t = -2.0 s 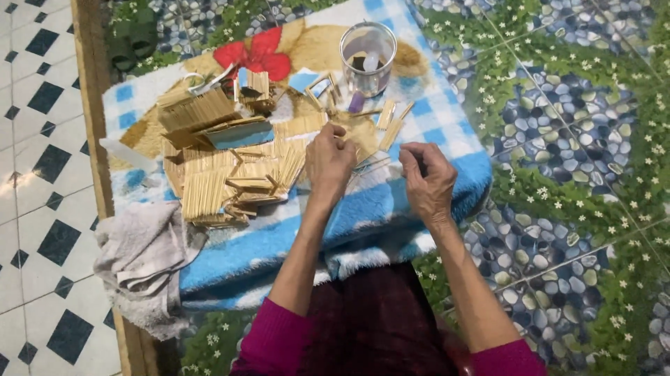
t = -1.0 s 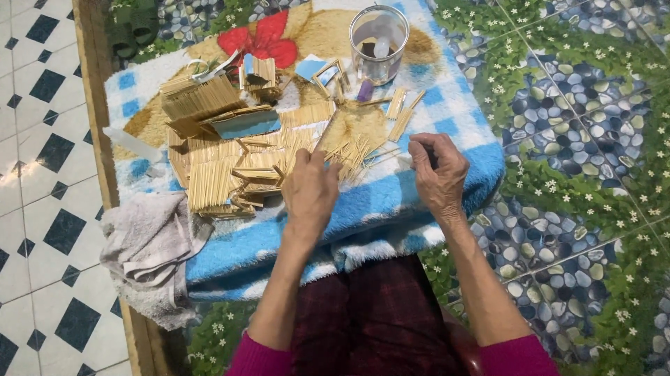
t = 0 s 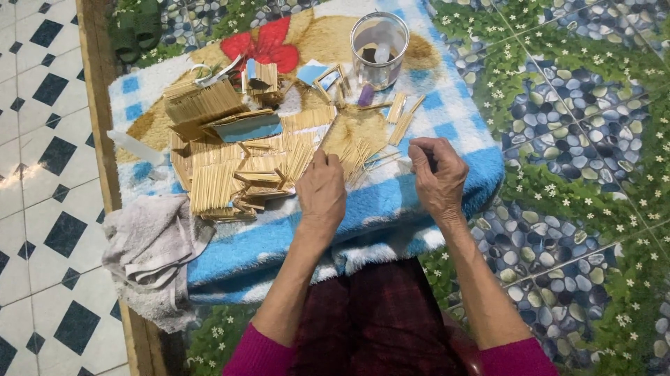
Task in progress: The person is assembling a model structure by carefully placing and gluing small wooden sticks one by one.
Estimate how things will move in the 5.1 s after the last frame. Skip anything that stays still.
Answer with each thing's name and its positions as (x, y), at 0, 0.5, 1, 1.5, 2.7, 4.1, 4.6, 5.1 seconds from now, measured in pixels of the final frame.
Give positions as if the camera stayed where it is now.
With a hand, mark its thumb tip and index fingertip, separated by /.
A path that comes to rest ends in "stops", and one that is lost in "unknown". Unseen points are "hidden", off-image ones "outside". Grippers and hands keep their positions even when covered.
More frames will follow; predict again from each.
small bunch of thin wooden sticks: hidden hidden hidden hidden (294, 193) (312, 201) stops
thin wooden stick: hidden hidden hidden hidden hidden (366, 147) (284, 166) hidden
left hand: (330, 176)/(333, 173) (334, 170)/(335, 164) (327, 170)/(331, 162) (309, 186)/(315, 179) (292, 199)/(298, 204) (308, 205)/(313, 207) (314, 205)/(316, 207) (305, 215)/(311, 208)
right hand: (413, 143)/(412, 144) (416, 142)/(412, 146) (414, 150)/(411, 146) (411, 149)/(409, 147) (298, 194)/(299, 190) (365, 147)/(368, 146) (287, 150)/(292, 161) (304, 119)/(303, 127)

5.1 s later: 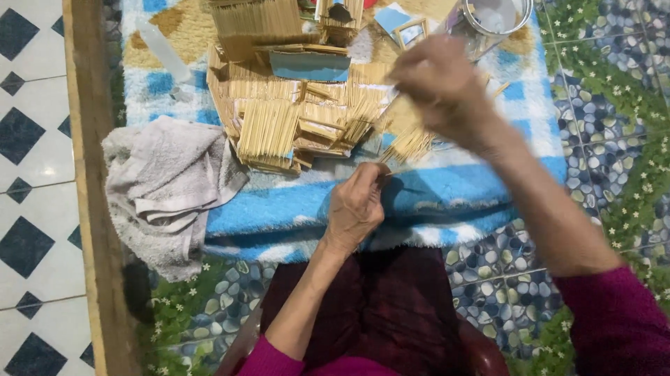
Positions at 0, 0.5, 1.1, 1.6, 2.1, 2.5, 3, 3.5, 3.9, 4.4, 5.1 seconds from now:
small bunch of thin wooden sticks: (385, 173) (389, 176) (392, 177) (347, 176) (349, 175) stops
left hand: (369, 184)/(382, 178) (381, 180)/(386, 183) (385, 181)/(388, 183) (346, 177)/(350, 181) stops
right hand: (396, 72)/(394, 82) (442, 312)/(434, 319) (466, 312)/(452, 301) (493, 102)/(470, 83) (371, 139)/(363, 130) (367, 144)/(361, 138) (367, 137)/(365, 129) (361, 135)/(358, 124) (413, 139)/(409, 131) (387, 131)/(385, 142) (393, 131)/(388, 141)

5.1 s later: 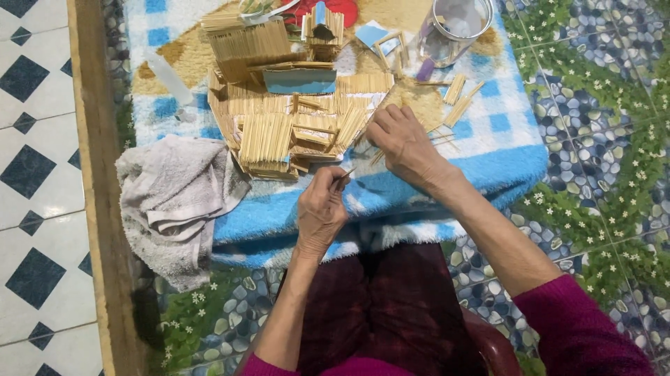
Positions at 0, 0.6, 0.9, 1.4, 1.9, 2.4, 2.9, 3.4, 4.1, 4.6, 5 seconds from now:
small bunch of thin wooden sticks: (347, 175) (345, 172) (344, 173) (338, 174) (338, 173) (346, 169) (343, 169) (336, 165) (337, 168) stops
thin wooden stick: hidden (380, 144) (373, 142) (344, 133) hidden hidden hidden hidden hidden hidden hidden
thin wooden stick: hidden hidden hidden hidden hidden hidden hidden (359, 158) (363, 146) (341, 136) hidden
right hand: (381, 133)/(378, 142) (389, 127)/(379, 133) (374, 132)/(364, 128) (345, 129)/(344, 124) (351, 129)/(348, 123) (346, 171)/(346, 156) (349, 159)/(351, 156) (361, 151)/(362, 149) (365, 142)/(373, 131) (343, 130)/(353, 126) (365, 167)/(367, 164)

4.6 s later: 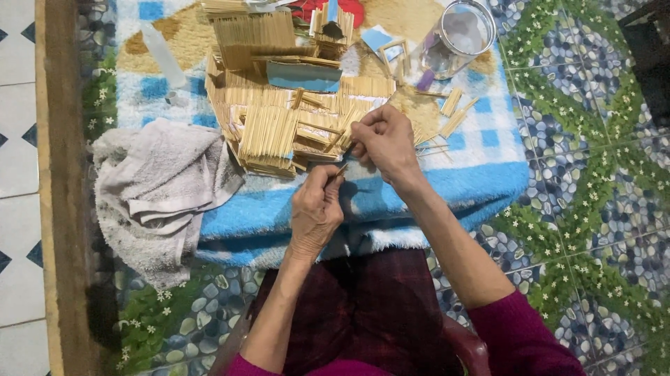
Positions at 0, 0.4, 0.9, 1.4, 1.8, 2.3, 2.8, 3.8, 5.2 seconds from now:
thin wooden stick: hidden hidden hidden (365, 166) (370, 173) (370, 165) (384, 157) (357, 161) (352, 134)
left hand: (337, 174)/(341, 180) (343, 173)/(342, 179) (352, 173)/(355, 178) (348, 173)/(350, 180) (346, 172)/(349, 179) (346, 173)/(348, 179) (346, 172)/(347, 178) (347, 172)/(348, 179) (340, 172)/(342, 177)
right hand: (352, 130)/(362, 127) (371, 169)/(372, 166) (353, 173)/(353, 167) (375, 158)/(375, 160) (372, 171)/(374, 171) (370, 167)/(370, 167) (376, 160)/(378, 159) (368, 167)/(368, 165) (354, 123)/(361, 134)

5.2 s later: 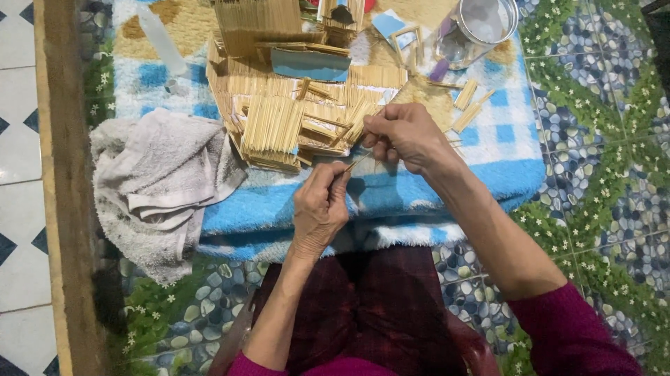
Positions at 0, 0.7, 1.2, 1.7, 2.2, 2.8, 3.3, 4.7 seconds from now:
thin wooden stick: hidden hidden hidden (381, 160) (383, 149) (394, 159) (370, 140) (392, 158)
right hand: (363, 119)/(371, 130) (413, 159)/(409, 157) (431, 181)/(423, 181) (386, 151)/(392, 150) (385, 146)/(386, 147) (399, 152)/(404, 143) (377, 135)/(379, 130) (393, 143)/(391, 139)

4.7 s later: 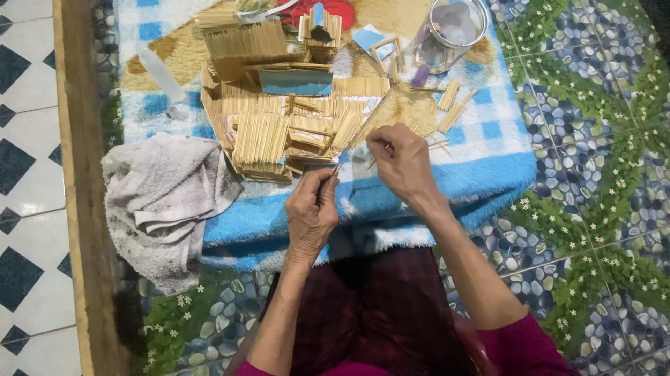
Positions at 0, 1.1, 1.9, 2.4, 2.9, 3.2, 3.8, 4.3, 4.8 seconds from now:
thin wooden stick: (372, 159) (347, 156) (342, 130) hidden hidden hidden hidden hidden hidden
thin wooden stick: hidden hidden hidden hidden (343, 168) (358, 152) (367, 161) (344, 131) hidden
right hand: (372, 144)/(369, 141) (354, 157)/(350, 158) (352, 122)/(352, 132) (362, 124)/(358, 131) (343, 170)/(342, 159) (356, 148)/(359, 144) (363, 145)/(363, 141) (355, 126)/(356, 132) (367, 122)/(360, 127)

